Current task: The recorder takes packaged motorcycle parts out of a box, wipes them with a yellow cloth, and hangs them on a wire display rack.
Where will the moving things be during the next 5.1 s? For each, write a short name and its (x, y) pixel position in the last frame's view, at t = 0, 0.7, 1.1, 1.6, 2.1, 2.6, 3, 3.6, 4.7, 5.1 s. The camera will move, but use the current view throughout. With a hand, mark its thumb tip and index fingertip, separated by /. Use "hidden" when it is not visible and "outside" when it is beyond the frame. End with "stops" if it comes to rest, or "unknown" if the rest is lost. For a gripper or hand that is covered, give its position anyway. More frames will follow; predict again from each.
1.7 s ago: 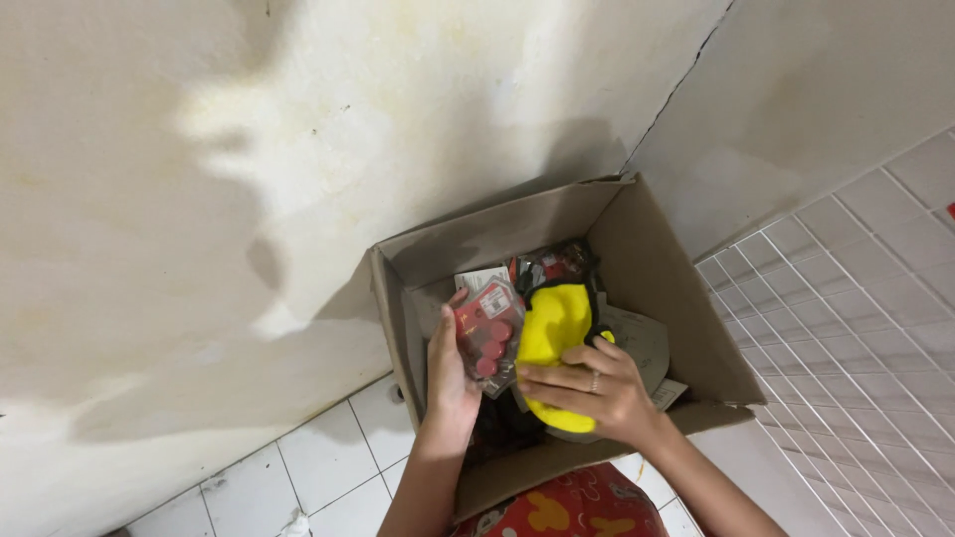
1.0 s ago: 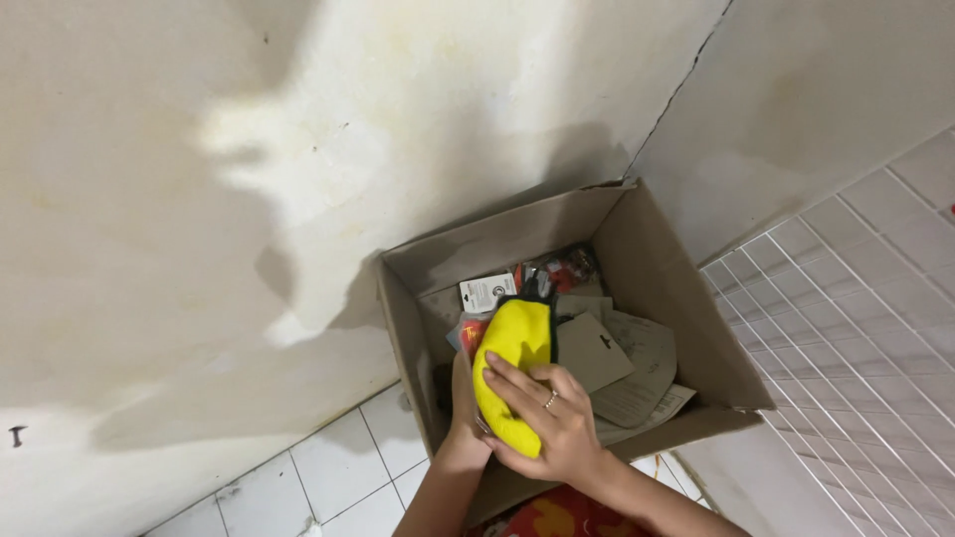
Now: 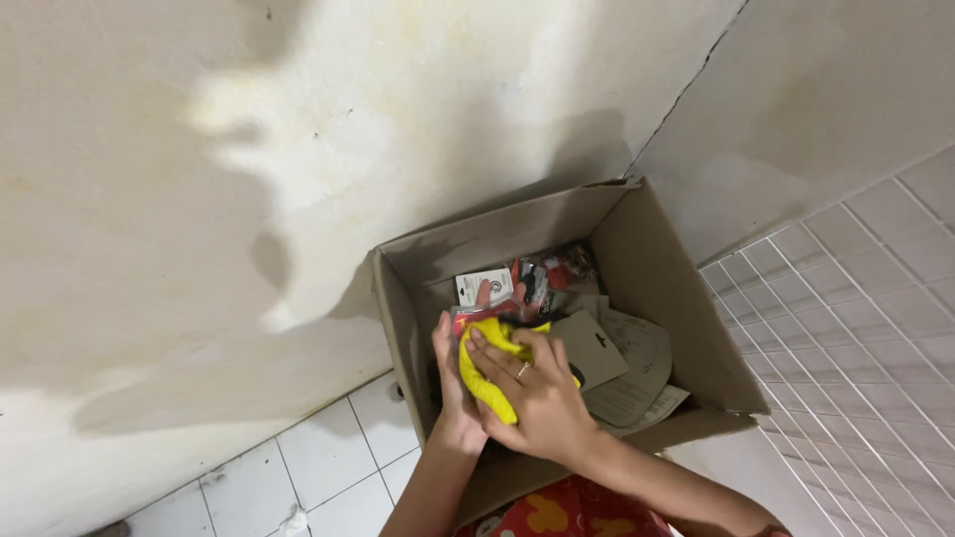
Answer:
yellow cloth with dark edging: (489, 365) (489, 335) (499, 319) (512, 309) (502, 324) (519, 294) (540, 347) (503, 378) (512, 369) (509, 345)
clear blister pack of red rollers: (475, 318) (465, 343) (477, 342) (485, 319) (486, 310) (490, 318) (491, 315) (494, 311) (490, 312) (481, 309)
left hand: (442, 291)/(505, 282) (425, 296)/(484, 281) (429, 298)/(491, 280) (447, 275)/(501, 265) (447, 268)/(518, 259) (454, 272)/(506, 262) (449, 288)/(493, 264) (451, 288)/(492, 263) (438, 280)/(472, 255) (430, 282)/(465, 251)
right hand: (475, 398)/(466, 349) (480, 353)/(473, 318) (488, 335)/(484, 302) (514, 326)/(512, 298) (509, 337)/(498, 307) (510, 299)/(515, 279) (548, 354)/(533, 331) (511, 379)/(487, 360) (523, 373)/(507, 344) (521, 353)/(511, 324)

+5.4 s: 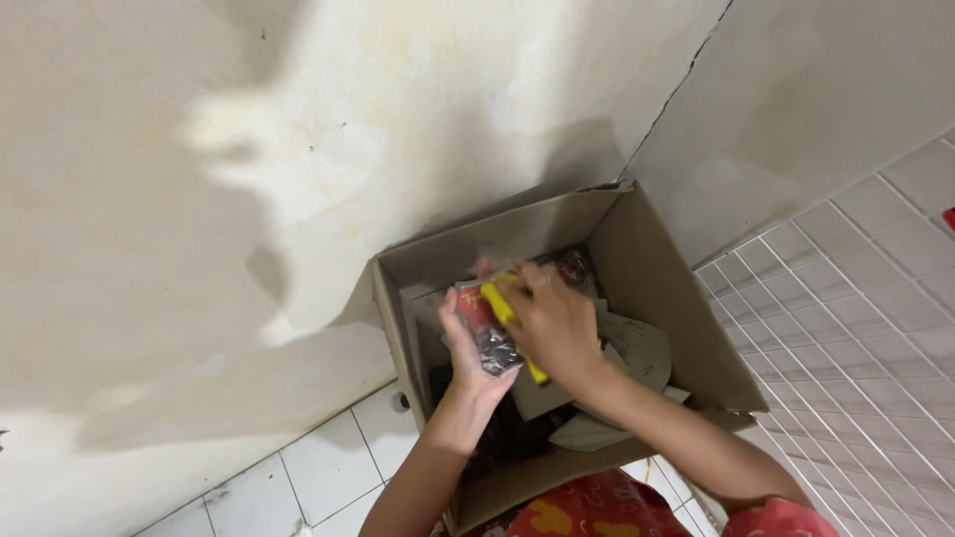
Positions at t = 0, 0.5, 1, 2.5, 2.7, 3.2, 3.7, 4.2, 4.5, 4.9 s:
yellow cloth with dark edging: (503, 309) (517, 361) (488, 368) (522, 365) (514, 326) (520, 384) (497, 416) (485, 340) (531, 327) (581, 413)
left hand: (443, 292)/(475, 262) (430, 296)/(458, 263) (436, 299)/(466, 267) (450, 290)/(481, 265) (458, 292)/(505, 282) (427, 299)/(449, 269) (421, 304)/(438, 274) (445, 289)/(480, 267) (420, 298)/(450, 266) (452, 306)/(487, 266)
right hand: (505, 320)/(502, 292) (537, 373)/(522, 337) (502, 372)/(493, 340) (518, 367)/(505, 347) (508, 329)/(499, 304) (515, 372)/(502, 347) (489, 393)/(476, 380) (471, 323)/(473, 299) (516, 308)/(522, 284) (562, 391)/(557, 372)

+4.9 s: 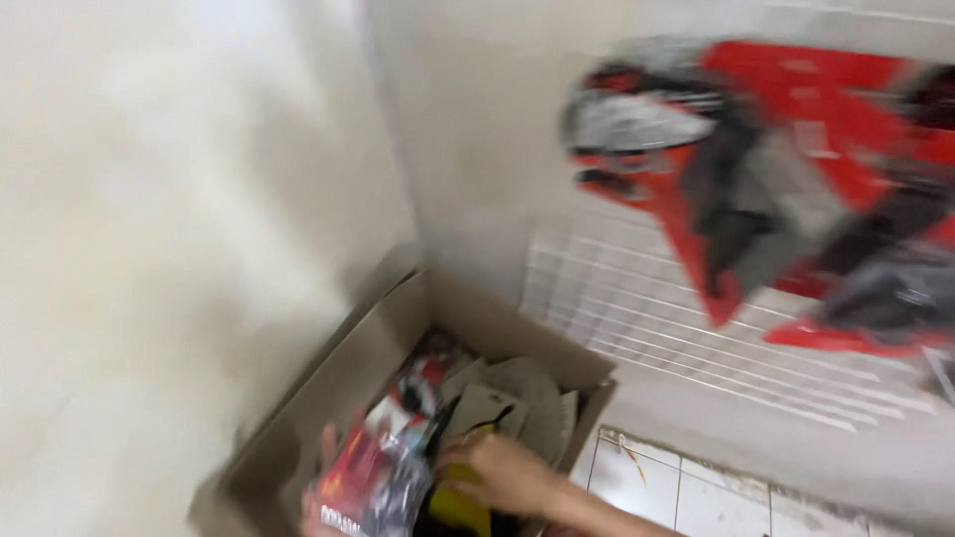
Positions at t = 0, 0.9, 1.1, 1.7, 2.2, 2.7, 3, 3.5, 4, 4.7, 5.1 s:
yellow cloth with dark edging: (461, 500) (430, 467) stops
clear blister pack of red rollers: (373, 483) (730, 527) (824, 512) (914, 506) (898, 495) (885, 486) (882, 485) (868, 428) hidden hidden hidden
right hand: (451, 486)/(439, 472) outside/(735, 521) (882, 530)/(872, 513) (942, 518)/(941, 494) (929, 504)/(926, 478) (903, 495)/(903, 473) (906, 497)/(904, 472) (896, 442)/(890, 425) (838, 377)/(834, 366) (719, 419)/(708, 400) (405, 397)/(395, 408)

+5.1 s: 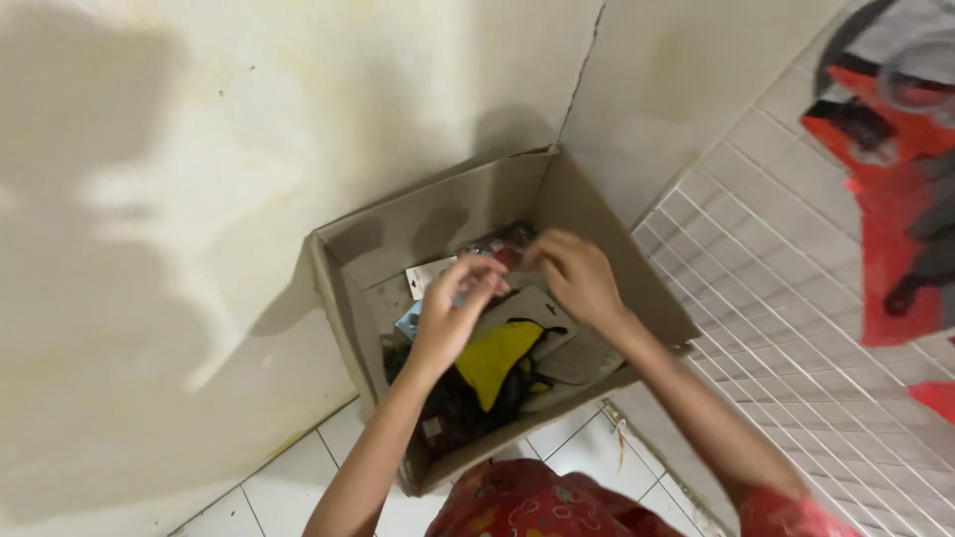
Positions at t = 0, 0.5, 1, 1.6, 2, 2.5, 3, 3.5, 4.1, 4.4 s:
yellow cloth with dark edging: (497, 358) (497, 358) (497, 358) (497, 358) (497, 358) (489, 368) (537, 282) (465, 358) (480, 368) (477, 349)
clear blister pack of dark rollers: (507, 248) (507, 248) (477, 254) (452, 255) (426, 253) (427, 258) (442, 342) (434, 324) (448, 329) (429, 329)
left hand: (497, 280)/(507, 273) (443, 266)/(453, 262) (420, 257)/(430, 254) (414, 236)/(453, 243) (428, 255)/(416, 238) (431, 273)/(414, 253) (435, 367)/(420, 316) (405, 353)/(429, 320) (417, 354)/(439, 320) (404, 356)/(421, 316)
right hand: (543, 263)/(528, 269) (498, 263)/(492, 236) (489, 278)/(481, 228) (477, 275)/(445, 220) (491, 220)/(481, 218) (501, 368)/(504, 343) (538, 301)/(535, 243) (471, 391)/(449, 362) (475, 376)/(465, 360) (467, 370)/(458, 348)

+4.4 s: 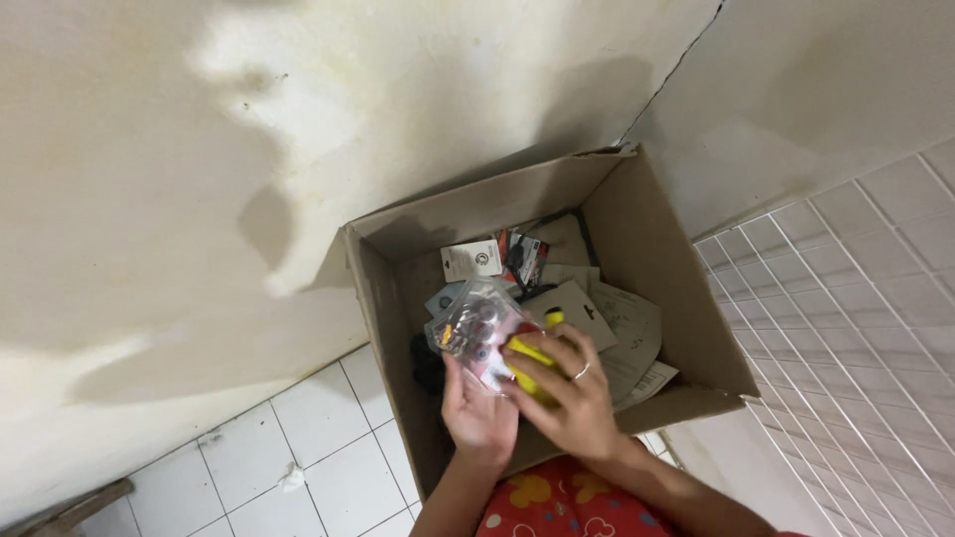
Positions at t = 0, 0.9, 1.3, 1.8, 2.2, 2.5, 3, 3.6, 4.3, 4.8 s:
yellow cloth with dark edging: (530, 367) (544, 341) (569, 328) (535, 333) (563, 318) (599, 304) (607, 282) (573, 288) (541, 325) (567, 300)
clear blister pack of dark rollers: (482, 333) (488, 299) (483, 305) (486, 312) (495, 308) (486, 309) (493, 316) (502, 307) (507, 299) (497, 303)
left hand: (450, 357)/(478, 318) (426, 262)/(495, 236) (425, 263)/(481, 232) (439, 266)/(491, 234) (445, 267)/(487, 235) (449, 264)/(489, 234) (462, 261)/(499, 233) (450, 264)/(485, 232) (443, 261)/(486, 230) (442, 247)/(505, 242)
right hand: (511, 384)/(509, 361) (518, 320)/(515, 312) (525, 324)/(517, 317) (514, 329)/(519, 319) (529, 310)/(539, 324) (521, 307)/(523, 306) (529, 282)/(548, 310) (556, 290)/(582, 325) (507, 334)/(525, 349) (471, 294)/(474, 296)

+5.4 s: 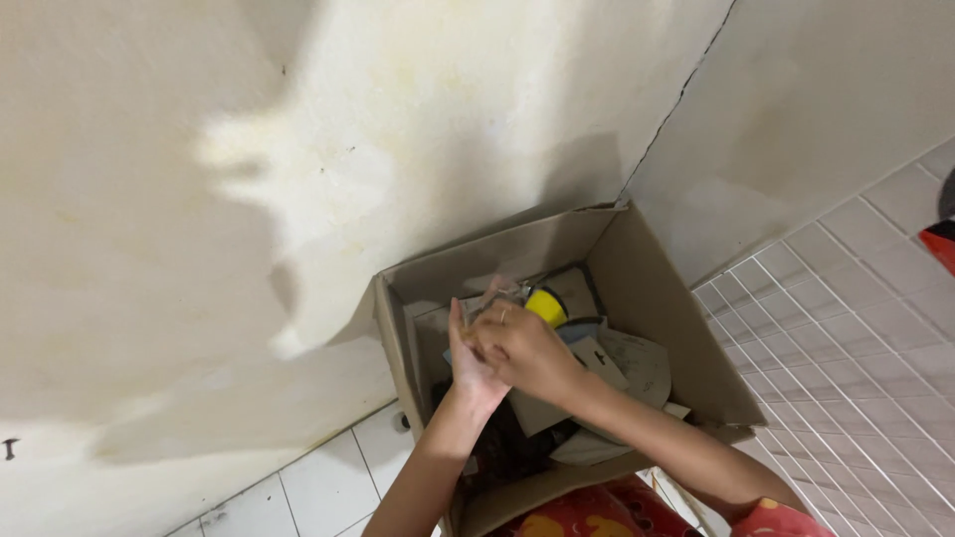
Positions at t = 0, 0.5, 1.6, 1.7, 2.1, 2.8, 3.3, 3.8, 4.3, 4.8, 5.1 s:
yellow cloth with dark edging: (545, 310) (597, 304) (570, 364) (579, 385) (602, 339) (573, 374) (524, 345) (554, 373) (543, 390) (539, 396) (550, 362)
clear blister pack of dark rollers: (489, 306) (501, 328) (490, 335) (491, 328) (504, 312) (487, 330) (483, 336) (492, 342) (490, 319) (482, 336) (502, 313)
left hand: (450, 298)/(496, 283) (447, 302)/(486, 274) (441, 304)/(480, 279) (434, 304)/(473, 277) (438, 299)/(476, 286) (439, 305)/(479, 280) (445, 308)/(477, 286) (459, 313)/(486, 281) (467, 311)/(494, 284) (469, 308)/(497, 281) (470, 311)/(499, 277)
right hand: (480, 350)/(499, 359) (532, 320)/(546, 336) (531, 327)/(564, 358) (542, 325)/(567, 343) (535, 352)/(533, 339) (509, 325)/(526, 310) (510, 355)/(501, 322) (518, 337)/(498, 324) (492, 355)/(481, 348) (496, 329)/(500, 325) (493, 348)/(493, 350)

